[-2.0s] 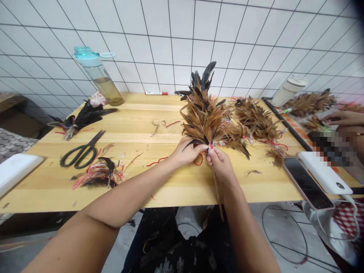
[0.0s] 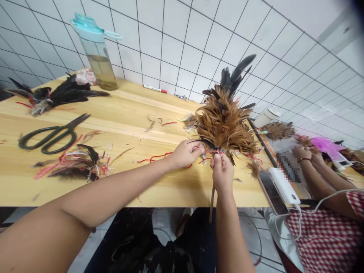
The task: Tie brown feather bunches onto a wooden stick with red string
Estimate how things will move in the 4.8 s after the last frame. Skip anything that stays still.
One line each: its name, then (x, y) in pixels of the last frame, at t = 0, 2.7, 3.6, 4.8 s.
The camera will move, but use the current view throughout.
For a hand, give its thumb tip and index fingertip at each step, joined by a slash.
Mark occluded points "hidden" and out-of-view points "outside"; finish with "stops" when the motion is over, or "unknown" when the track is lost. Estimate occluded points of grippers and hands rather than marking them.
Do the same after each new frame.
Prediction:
feather duster on wooden stick: (224, 125) (203, 121) (232, 139) (225, 109)
long red string: (159, 158) (179, 144) (179, 133) hidden
left hand: (204, 150)/(203, 154) (211, 162)/(208, 169) (180, 133)/(178, 136) (213, 157)/(217, 155)
right hand: (215, 153)/(213, 161) (222, 156)/(219, 159) (253, 176)/(254, 185) (222, 159)/(226, 169)

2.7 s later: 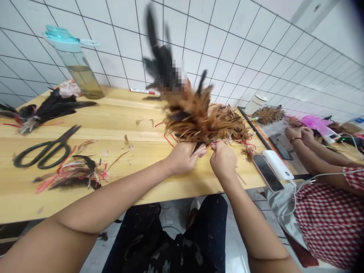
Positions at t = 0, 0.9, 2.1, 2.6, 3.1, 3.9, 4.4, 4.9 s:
feather duster on wooden stick: (191, 115) (220, 127) (205, 99) (194, 108) (181, 115) (200, 123) (202, 113) (193, 113)
long red string: (169, 140) (170, 130) hidden (199, 152) (190, 158) (191, 159) (197, 156) (188, 157)
left hand: (202, 152)/(201, 159) (171, 130)/(170, 133) (204, 147)/(208, 145) (209, 143)/(209, 143) (199, 140)/(199, 139) (204, 151)/(201, 148) (211, 146)/(204, 151) (201, 142)/(199, 147)
right hand: (214, 146)/(212, 149) (242, 158)/(244, 167) (209, 146)/(215, 156) (206, 142)/(202, 146) (197, 148)/(195, 148) (203, 149)/(201, 156) (204, 146)/(199, 150) (193, 151)/(190, 151)

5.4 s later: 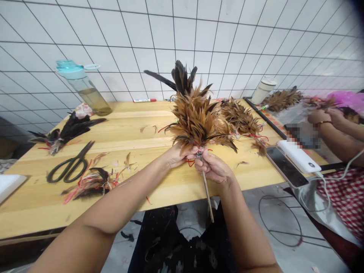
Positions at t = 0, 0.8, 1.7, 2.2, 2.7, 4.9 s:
feather duster on wooden stick: (195, 119) (203, 124) (249, 118) (234, 126) (207, 124) (216, 124)
long red string: (192, 157) (196, 154) (210, 154) (196, 150) (212, 153) (228, 156)
right hand: (203, 150)/(193, 156) (201, 143)/(201, 149) (245, 147)/(240, 150) (230, 149)/(229, 154) (210, 152)/(210, 157) (229, 156)/(225, 155)

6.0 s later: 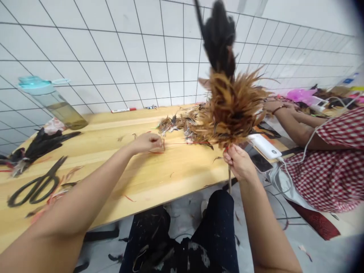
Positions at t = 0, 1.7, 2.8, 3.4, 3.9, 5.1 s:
feather duster on wooden stick: (229, 106) hidden (215, 106) (214, 111) (194, 116) (186, 116)
long red string: hidden (189, 152) (177, 148) (177, 154) stops
small brown feather bunch: (167, 124) (167, 124) (167, 124) (167, 124) (168, 122) (176, 123)

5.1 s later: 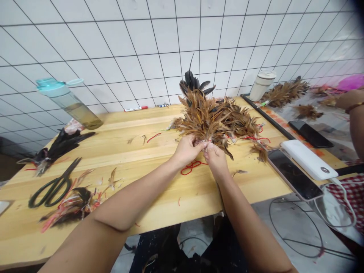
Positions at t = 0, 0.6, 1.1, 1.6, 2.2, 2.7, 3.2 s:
feather duster on wooden stick: (200, 119) (200, 119) (204, 111) (228, 105) (184, 167) (172, 174) (192, 143)
long red string: (191, 167) (191, 167) (191, 167) (235, 142) (189, 178) (176, 183) (143, 138)
left hand: (207, 144)/(203, 145) (207, 144)/(204, 148) (212, 158)/(208, 156) (213, 153)/(212, 159) (210, 153)/(205, 153) (196, 159)/(193, 160) (153, 125)/(152, 129)

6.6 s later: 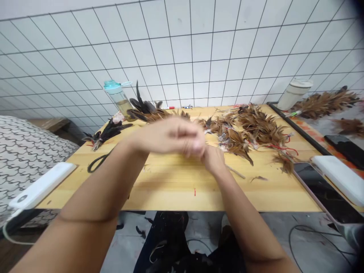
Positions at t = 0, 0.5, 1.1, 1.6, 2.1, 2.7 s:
feather duster on wooden stick: (173, 121) (156, 107) (185, 111) (175, 114) (180, 114) (202, 116)
right hand: (199, 149)/(200, 150) (191, 141)/(195, 154) (202, 142)/(204, 147) (191, 148)/(192, 151) (187, 148)/(189, 154) (200, 142)/(200, 149)

